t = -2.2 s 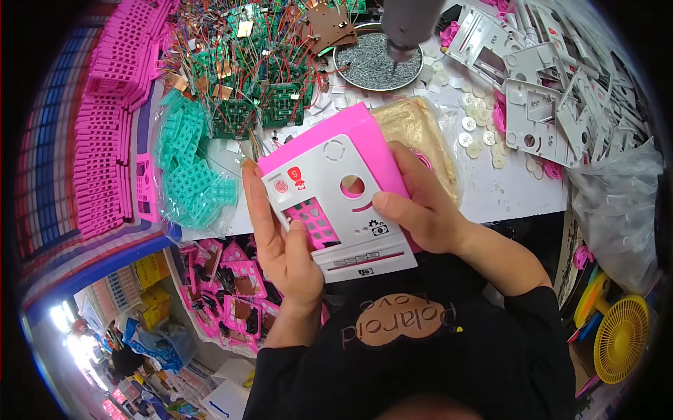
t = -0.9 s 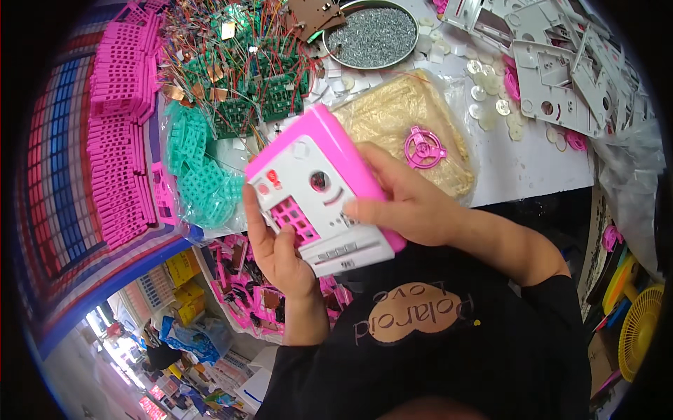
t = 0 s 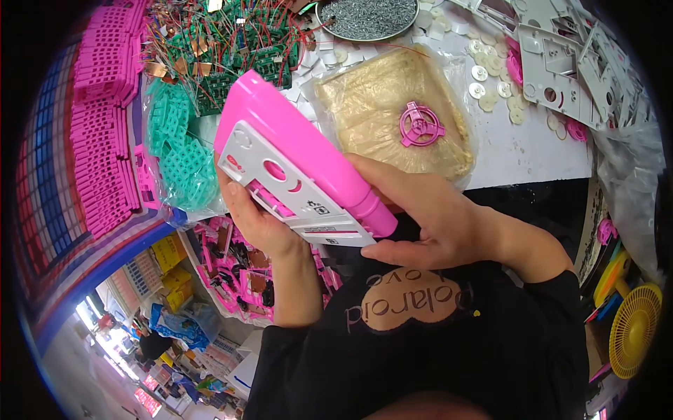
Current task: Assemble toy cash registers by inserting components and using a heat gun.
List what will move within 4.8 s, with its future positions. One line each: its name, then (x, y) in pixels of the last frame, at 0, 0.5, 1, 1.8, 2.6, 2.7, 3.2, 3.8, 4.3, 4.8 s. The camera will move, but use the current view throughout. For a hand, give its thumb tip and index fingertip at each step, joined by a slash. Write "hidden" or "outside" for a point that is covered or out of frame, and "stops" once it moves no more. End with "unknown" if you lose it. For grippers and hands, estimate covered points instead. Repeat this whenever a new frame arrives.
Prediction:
pink plastic toy housing: (305, 152) (324, 157) (321, 158) (314, 111) (324, 143) (312, 151) (358, 100) (407, 135) (390, 123) (395, 114)
white printed faceplate: (289, 194) (310, 185) (310, 187) (320, 151) (339, 185) (328, 195) (371, 117) (400, 160) (393, 155) (380, 85)
left hand: (229, 182)/(226, 146) (364, 243)/(257, 152) (374, 258)/(254, 152) (227, 166)/(248, 141) (242, 189)/(267, 158) (227, 194)/(261, 158) (265, 134)/(301, 145) (332, 153)/(338, 131) (351, 172)/(363, 146) (405, 191)/(403, 153)
right hand: (371, 259)/(336, 156) (380, 249)/(336, 157) (381, 246)/(338, 172) (401, 194)/(378, 147) (388, 169)/(377, 139) (392, 166)/(379, 141) (434, 60)/(397, 69) (469, 129)/(444, 104) (473, 136)/(427, 118) (489, 75)/(484, 65)

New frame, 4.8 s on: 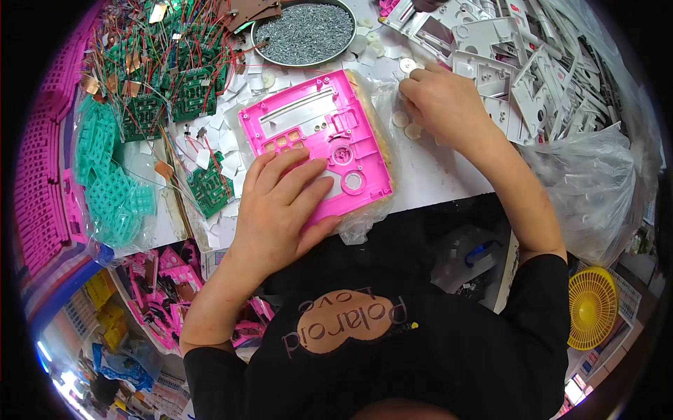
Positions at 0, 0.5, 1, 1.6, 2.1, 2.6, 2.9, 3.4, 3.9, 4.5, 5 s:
pink plastic toy housing: (318, 145) (300, 155) stops
white printed faceplate: (303, 113) (278, 122) stops
small white plastic disc: hidden (350, 185) hidden hidden (344, 154) stops
gray electric screwdriver: outside outside outside outside (502, 13) (494, 86) (470, 171) (447, 172) (466, 128) (486, 10) outside
brown and green wired circuit board: (210, 185) (210, 185) (210, 185) (210, 185) (210, 185) (210, 185) (210, 185) (210, 185) (210, 185) (203, 186) (193, 100)
left hand: (327, 220)/(325, 183) (350, 207)/(339, 208) (302, 195)/(294, 188) (293, 48)/(283, 47) (298, 25)/(290, 29) (323, 137)/(307, 134) (345, 189)/(336, 179) (353, 186)/(340, 166) (353, 182)/(338, 151) (197, 211)/(191, 193) (191, 113)/(179, 92)
right hand: (414, 100)/(410, 90) (361, 191)/(360, 170) (352, 147)/(353, 141) (348, 140)/(356, 135) (353, 118)/(368, 102) unknown

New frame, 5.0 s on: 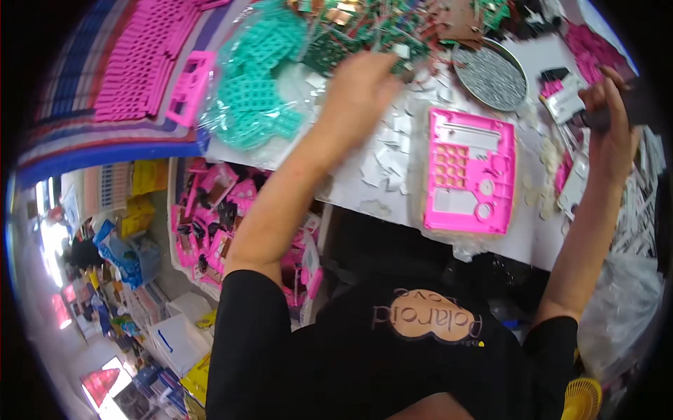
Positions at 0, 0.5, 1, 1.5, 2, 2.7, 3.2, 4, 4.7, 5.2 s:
gray electric screwdriver: (626, 108) (628, 111) (617, 64) stops
teal rubber keypad: hidden (264, 98) (430, 203) (455, 224) (451, 164) (462, 167) stops
brown and green wired circuit board: (400, 71) (425, 101) (425, 101) (425, 101) (413, 77) (377, 70) outside (392, 155) (367, 136) (361, 167)
left hand: (390, 79)/(386, 55) (263, 107)/(257, 94) (396, 204)/(399, 204) (401, 179)/(406, 142) (391, 95)/(391, 80) (335, 76)/(344, 73) (251, 95)/(225, 66) (366, 163)/(379, 150) (359, 160)/(366, 135) (364, 188)/(391, 159)

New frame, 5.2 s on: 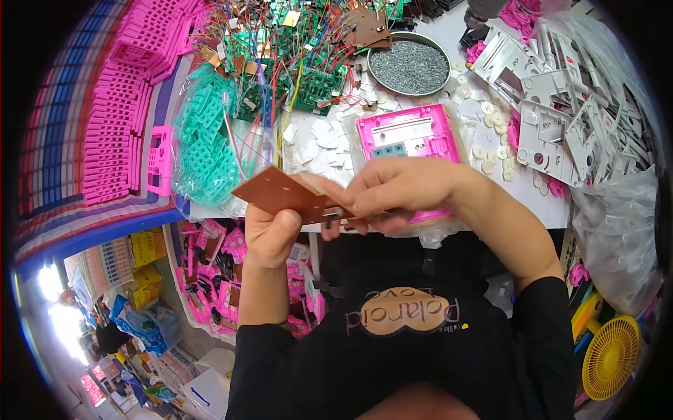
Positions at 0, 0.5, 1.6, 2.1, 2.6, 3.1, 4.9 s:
brown and green wired circuit board: (289, 197) (299, 198) (422, 178) (399, 165) (397, 165) stops
left hand: (293, 214)/(316, 182) (296, 214)/(319, 194) (398, 246)/(408, 209) (391, 252)/(392, 203) (374, 228)/(374, 184) (384, 216)/(390, 177) (384, 214)/(396, 179)
right hand: (342, 206)/(360, 230) (471, 272)/(477, 267) (425, 169)/(409, 144) (398, 156)/(389, 138) (396, 157)/(388, 129) (415, 175)/(408, 114) (428, 214)/(417, 181)

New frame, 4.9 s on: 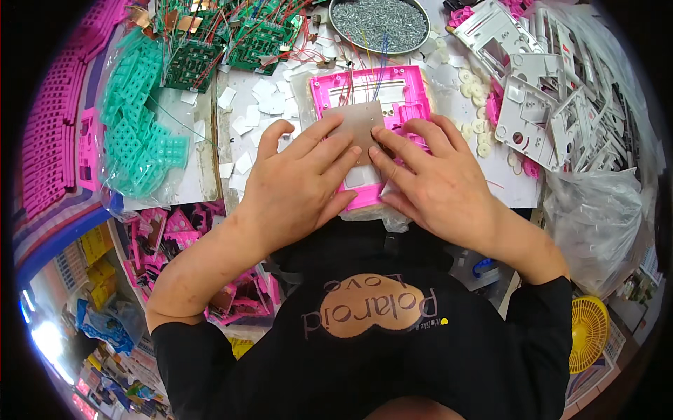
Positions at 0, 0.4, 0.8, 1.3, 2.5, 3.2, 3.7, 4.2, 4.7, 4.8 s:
gray electric screwdriver: hidden hidden (508, 1) (487, 5) (602, 180) (545, 86) (510, 64) (583, 148) (548, 105) (534, 121)
left hand: (340, 192)/(354, 151) (342, 162)/(351, 139) (380, 11)/(370, 5) outside (373, 181)/(372, 172) (351, 163)/(344, 164) (346, 173)/(343, 170) (377, 150)/(374, 145) (350, 12)/(341, 14) (357, 9)/(350, 11)

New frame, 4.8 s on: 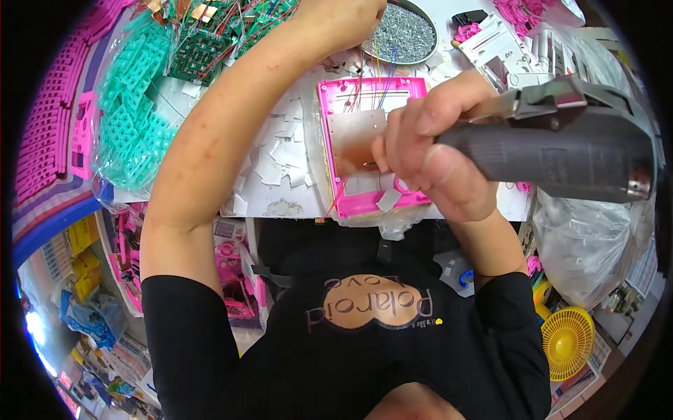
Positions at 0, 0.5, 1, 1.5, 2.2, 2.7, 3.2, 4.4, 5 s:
gray electric screwdriver: (536, 145) (518, 175) (559, 164) (544, 98) (452, 19) hidden hidden (442, 37) hidden
left hand: (371, 18)/(363, 20) (379, 1)/(362, 6) (346, 173)/(348, 168) (345, 190)/(341, 167) (356, 210)/(350, 175) (369, 182)/(365, 169) (356, 170)/(353, 156) (349, 182)/(351, 188) (353, 186)/(351, 178)
right hand: (432, 160)/(430, 114) (365, 187)/(396, 156) (470, 201)/(454, 119) (403, 104)/(399, 70) (310, 88)/(316, 65) (442, 144)/(452, 95) (377, 148)/(378, 136) (374, 179)/(367, 167) (368, 183)/(370, 178)

